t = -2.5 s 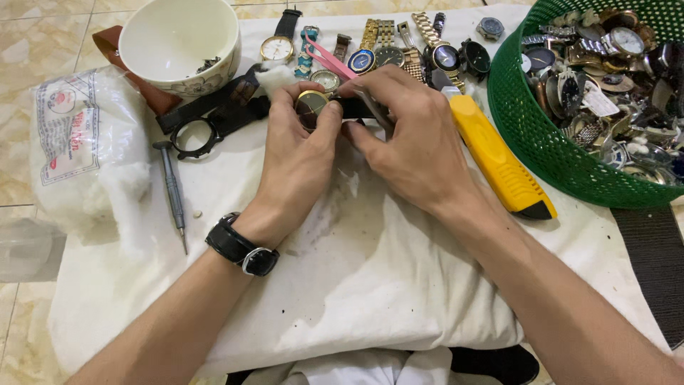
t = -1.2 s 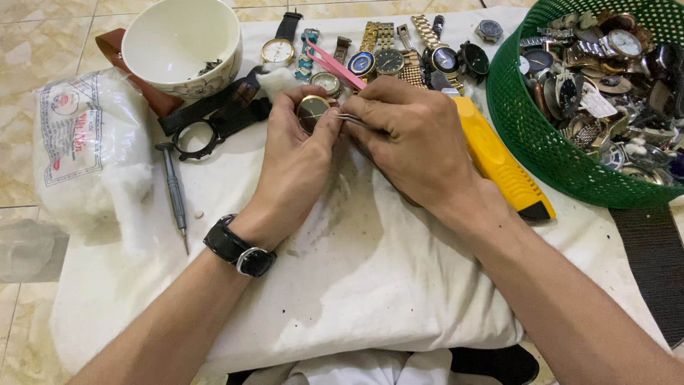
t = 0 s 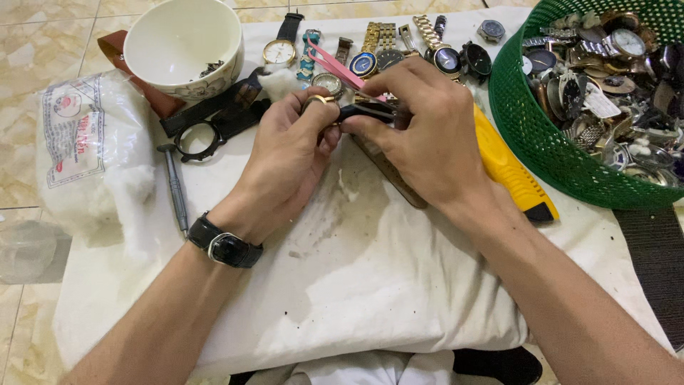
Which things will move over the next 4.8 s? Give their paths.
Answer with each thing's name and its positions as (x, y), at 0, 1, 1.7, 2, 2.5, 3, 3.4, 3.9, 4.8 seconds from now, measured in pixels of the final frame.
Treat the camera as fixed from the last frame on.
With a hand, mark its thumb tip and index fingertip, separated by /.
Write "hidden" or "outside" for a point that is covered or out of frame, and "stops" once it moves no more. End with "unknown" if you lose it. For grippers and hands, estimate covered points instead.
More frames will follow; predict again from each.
gold watch with black strap: (329, 107) (339, 107) (338, 106) (338, 102) (343, 108) (341, 108) (341, 111) (345, 114) (346, 114)
metal tweezers: (379, 105) (390, 118) (390, 113) (390, 111) (390, 107) (389, 107) (386, 98) (383, 87) (405, 129)
left hand: (339, 107)/(332, 98) (334, 101)/(343, 101) (331, 98)/(322, 103) (330, 99)/(334, 97) (337, 104)/(349, 101) (333, 103)/(340, 98) (338, 105)/(322, 107) (344, 109)/(335, 107) (342, 107)/(340, 99)
right hand: (344, 117)/(364, 93) (350, 115)/(348, 95) (364, 111)/(362, 87) (355, 115)/(346, 95) (354, 118)/(346, 102) (351, 116)/(341, 91) (380, 74)/(378, 74) (385, 91)/(375, 116) (376, 109)/(384, 138)

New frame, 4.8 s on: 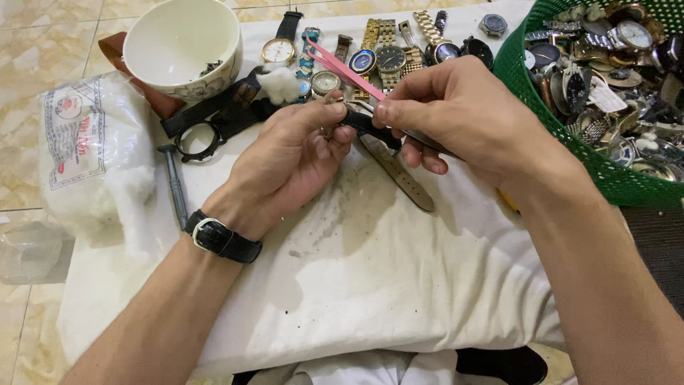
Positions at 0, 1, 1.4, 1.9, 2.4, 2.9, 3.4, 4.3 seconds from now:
metal tweezers: (404, 127) (368, 111) (368, 111) stops
left hand: (341, 106)/(339, 98) (343, 108)/(344, 112) (341, 107)/(346, 108) (333, 101)/(336, 103) (333, 99)/(348, 93) (333, 97)/(339, 93) (333, 91)/(339, 97) (346, 107)/(339, 90)
right hand: (374, 108)/(383, 137) (364, 108)/(378, 125) (365, 110)/(375, 125) (364, 108)/(367, 120) stops

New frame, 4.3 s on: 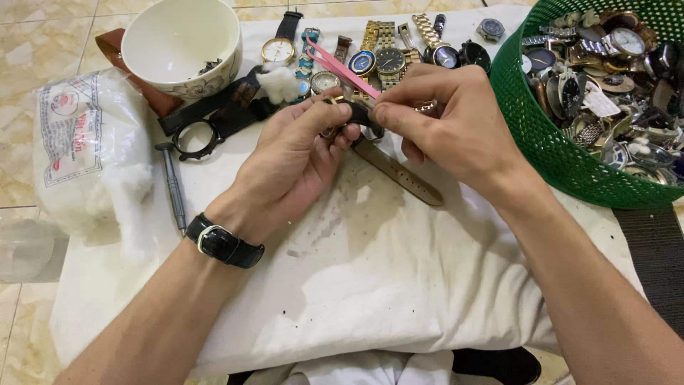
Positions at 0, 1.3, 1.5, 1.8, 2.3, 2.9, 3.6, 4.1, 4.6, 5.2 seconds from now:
left hand: (346, 108)/(339, 90) (349, 111)/(336, 91) (350, 111)/(337, 91) (347, 112)/(336, 90) (347, 116)/(337, 93) (341, 103)/(340, 80) (338, 110)/(333, 92) (339, 96)/(336, 83) stops

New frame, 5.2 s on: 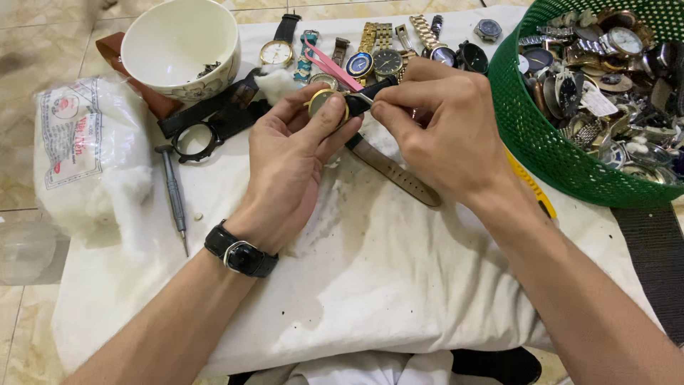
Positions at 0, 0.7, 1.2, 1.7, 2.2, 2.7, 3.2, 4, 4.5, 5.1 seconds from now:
left hand: (335, 102)/(328, 92) (347, 111)/(325, 94) stops

